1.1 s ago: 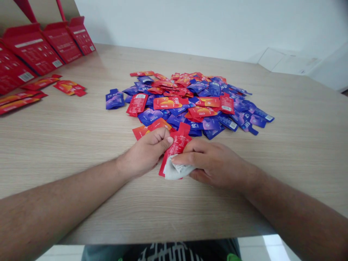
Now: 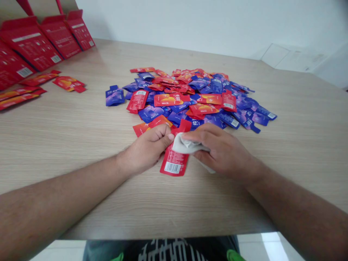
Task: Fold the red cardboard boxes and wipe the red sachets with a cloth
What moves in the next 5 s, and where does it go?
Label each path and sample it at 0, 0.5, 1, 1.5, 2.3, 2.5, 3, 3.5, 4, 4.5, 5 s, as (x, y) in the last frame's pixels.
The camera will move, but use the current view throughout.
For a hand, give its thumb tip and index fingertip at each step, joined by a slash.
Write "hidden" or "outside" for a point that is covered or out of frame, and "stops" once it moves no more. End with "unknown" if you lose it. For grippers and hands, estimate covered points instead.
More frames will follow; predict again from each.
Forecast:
white cloth: (188, 146) (183, 155) (190, 141) (177, 166) (176, 167) (184, 149) (191, 141) (189, 144) (191, 140) (173, 172) (188, 142)
right hand: (193, 150)/(182, 140) (192, 155)/(180, 147) (193, 148)/(183, 137) (190, 164)/(176, 157) (190, 162)/(175, 154) (191, 154)/(180, 144) (193, 146)/(184, 134) (192, 146)/(184, 133) (192, 148)/(182, 137) (189, 168)/(172, 160) (191, 152)/(180, 141)

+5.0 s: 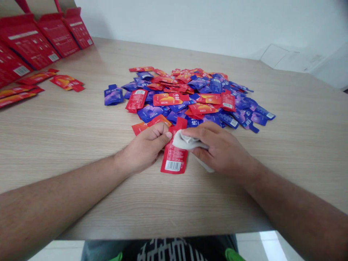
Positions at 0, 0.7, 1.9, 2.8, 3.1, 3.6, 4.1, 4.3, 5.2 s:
white cloth: (188, 142) (182, 153) (196, 141) (204, 137) (208, 151) (202, 153) (200, 147) (199, 149) (180, 157)
red sachet: (176, 149) (176, 150) (41, 100) stops
red sachet: (136, 100) (136, 100) (136, 100) (166, 137) (178, 151) (177, 149) (181, 139) (179, 141) (179, 146)
left hand: (176, 133)/(166, 142) (178, 137)/(168, 144) (111, 107)/(111, 106) unknown
right hand: (190, 152)/(179, 140) (190, 153)/(178, 144) (192, 135)/(187, 123) (196, 132)/(193, 114) (199, 146)/(190, 138) (188, 151)/(188, 144) (187, 141)/(187, 135) (186, 140)/(188, 136) (191, 151)/(189, 148)

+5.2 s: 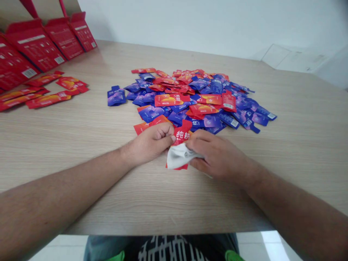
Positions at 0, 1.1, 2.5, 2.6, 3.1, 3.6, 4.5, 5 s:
white cloth: (181, 156) (182, 154) (190, 144) (189, 143) (185, 152) (190, 144) (190, 146) (188, 147)
right hand: (191, 150)/(190, 147) (192, 153)/(188, 147) (192, 150)/(192, 147) (193, 150)/(194, 147) (192, 152)/(188, 144) (191, 147)/(184, 139) stops

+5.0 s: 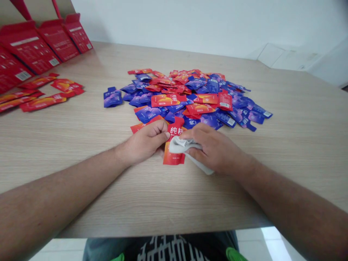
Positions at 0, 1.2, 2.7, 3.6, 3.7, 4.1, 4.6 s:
white cloth: (185, 147) (183, 151) (187, 141) (190, 137) (185, 147) (184, 150) (187, 144)
right hand: (187, 149)/(179, 141) (187, 151)/(179, 143) (188, 145)/(181, 135) (188, 143)/(182, 133) (188, 146)/(181, 136) stops

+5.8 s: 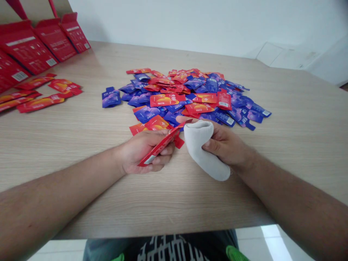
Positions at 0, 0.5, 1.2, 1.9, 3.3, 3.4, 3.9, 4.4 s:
white cloth: (203, 150) (199, 145) (197, 147) (190, 135) (187, 140) (180, 152) (187, 140) (180, 152)
red sachet: (162, 145) (175, 150) (176, 152) (177, 145) (175, 144) (175, 141) stops
left hand: (176, 139)/(169, 146) (180, 139)/(178, 147) (178, 144)/(169, 146) (175, 136)/(167, 141) stops
right hand: (197, 146)/(183, 132) (187, 139)/(186, 134) (185, 142)/(184, 138) (190, 141)/(189, 136) (188, 146)/(186, 139) (188, 149)/(184, 143) (188, 145)/(186, 138) (188, 150)/(184, 144)

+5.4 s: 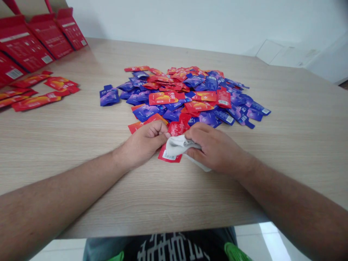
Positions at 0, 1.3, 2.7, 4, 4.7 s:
white cloth: (181, 146) (185, 140) (194, 134) (178, 157) (170, 167)
red sachet: (174, 139) (174, 140) (174, 148) (172, 139) (175, 137)
left hand: (175, 136)/(166, 139) (173, 135)/(166, 137) (176, 141)/(165, 144) (173, 130)/(164, 137) (172, 130)/(164, 138)
right hand: (187, 149)/(185, 144) (186, 148)/(187, 143) (191, 133)/(198, 130) (185, 155)/(185, 151) (180, 163)/(179, 159)

